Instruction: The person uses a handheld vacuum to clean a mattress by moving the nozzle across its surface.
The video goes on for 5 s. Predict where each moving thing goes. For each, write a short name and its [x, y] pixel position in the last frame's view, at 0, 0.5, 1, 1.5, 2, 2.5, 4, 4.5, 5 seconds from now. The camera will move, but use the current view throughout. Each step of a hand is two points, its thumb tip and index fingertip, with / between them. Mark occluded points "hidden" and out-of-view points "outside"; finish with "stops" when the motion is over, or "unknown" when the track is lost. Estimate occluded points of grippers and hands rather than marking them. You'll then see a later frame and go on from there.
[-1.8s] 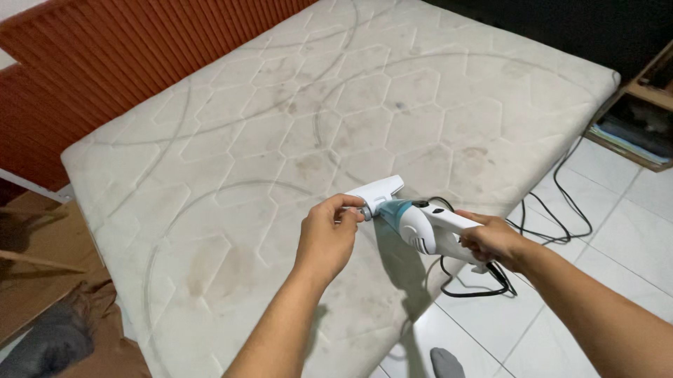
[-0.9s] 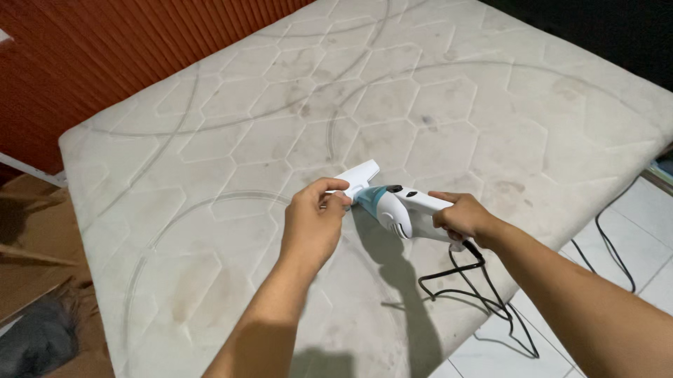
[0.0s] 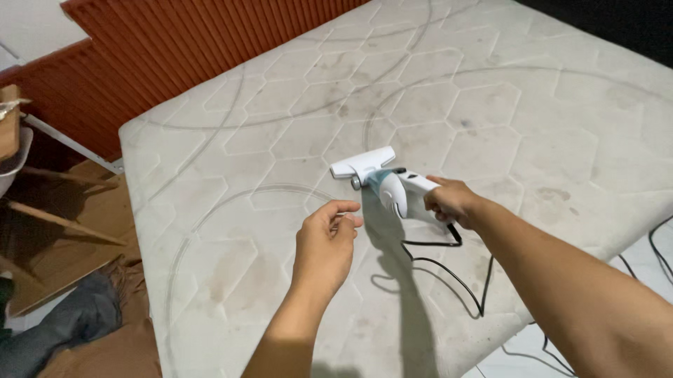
white and teal handheld vacuum: [393, 189] outside [415, 355] [405, 215] [469, 302] outside outside [455, 298] [517, 176]
left hand: [347, 217]/[358, 208] outside outside [389, 258]/[398, 247] [377, 355]/[395, 341] outside outside [400, 321]/[420, 318] [427, 168]/[439, 169]
right hand: [428, 204]/[420, 181] outside outside/[445, 347] [433, 236]/[427, 214] [520, 339]/[516, 307] outside outside [424, 313]/[457, 315] [530, 197]/[532, 195]

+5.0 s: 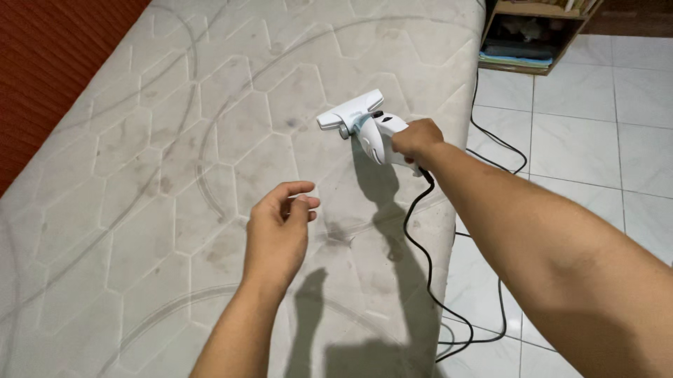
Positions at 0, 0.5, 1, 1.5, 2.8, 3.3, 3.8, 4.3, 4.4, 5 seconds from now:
white and teal handheld vacuum: [376, 134] [427, 221] [471, 370] [426, 227] outside outside outside outside outside [417, 339]
left hand: [303, 196]/[314, 186] [258, 339]/[276, 314] outside [341, 320]/[356, 299] outside unknown
right hand: [398, 145]/[398, 142] [457, 245]/[458, 239] outside [430, 257]/[432, 253] outside outside outside outside outside outside/[441, 343]

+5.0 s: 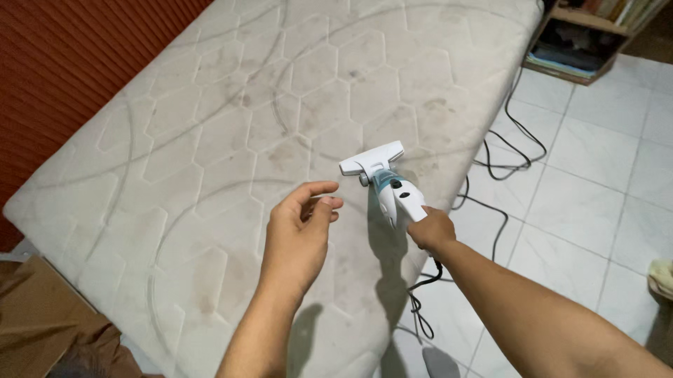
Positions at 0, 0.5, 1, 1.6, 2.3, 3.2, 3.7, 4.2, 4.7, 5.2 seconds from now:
white and teal handheld vacuum: [396, 198] [369, 100] [393, 186] [416, 252] [369, 156] [475, 319] [429, 261] [358, 188] [401, 277] outside
left hand: [328, 197]/[338, 186] [330, 118]/[337, 112] [314, 231]/[323, 216] [333, 300]/[342, 278] [343, 257]/[347, 239] outside [367, 369]/[375, 343] [340, 265]/[345, 249] outside/[364, 351] outside
right hand: [413, 222]/[412, 208] [380, 110]/[384, 112] [427, 204]/[422, 199] [442, 271]/[439, 260] [384, 167]/[386, 160] [531, 341]/[520, 328] [478, 261]/[473, 255] [381, 199]/[382, 195] [457, 295]/[440, 286] outside

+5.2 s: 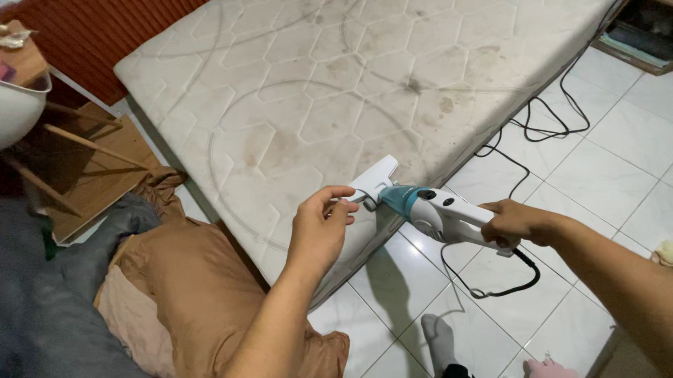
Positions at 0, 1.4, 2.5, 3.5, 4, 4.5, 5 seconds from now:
white and teal handheld vacuum: [433, 213] [342, 143] [366, 184] [351, 197] [374, 239] [318, 193] [234, 124]
left hand: [344, 200]/[354, 193] [292, 182]/[297, 170] [266, 208]/[275, 197] [262, 221]/[268, 206] [254, 286]/[263, 267] [233, 223]/[241, 210] [172, 179]/[178, 168]
right hand: [487, 236]/[468, 220] [369, 160]/[367, 159] [418, 197]/[405, 190] [402, 206]/[388, 197] [422, 257]/[411, 246] [353, 209]/[347, 188] [240, 136]/[248, 134]

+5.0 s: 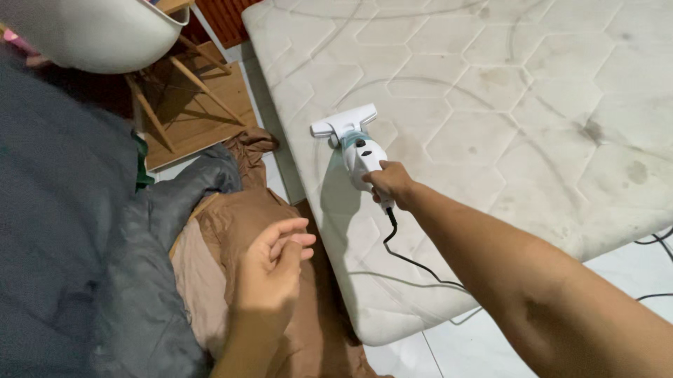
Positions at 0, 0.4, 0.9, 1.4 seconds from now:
white and teal handheld vacuum: [362, 160] [389, 234] outside outside
left hand: [296, 242]/[304, 225] [316, 297]/[330, 277] outside outside
right hand: [366, 177]/[371, 173] [411, 263]/[408, 250] outside outside

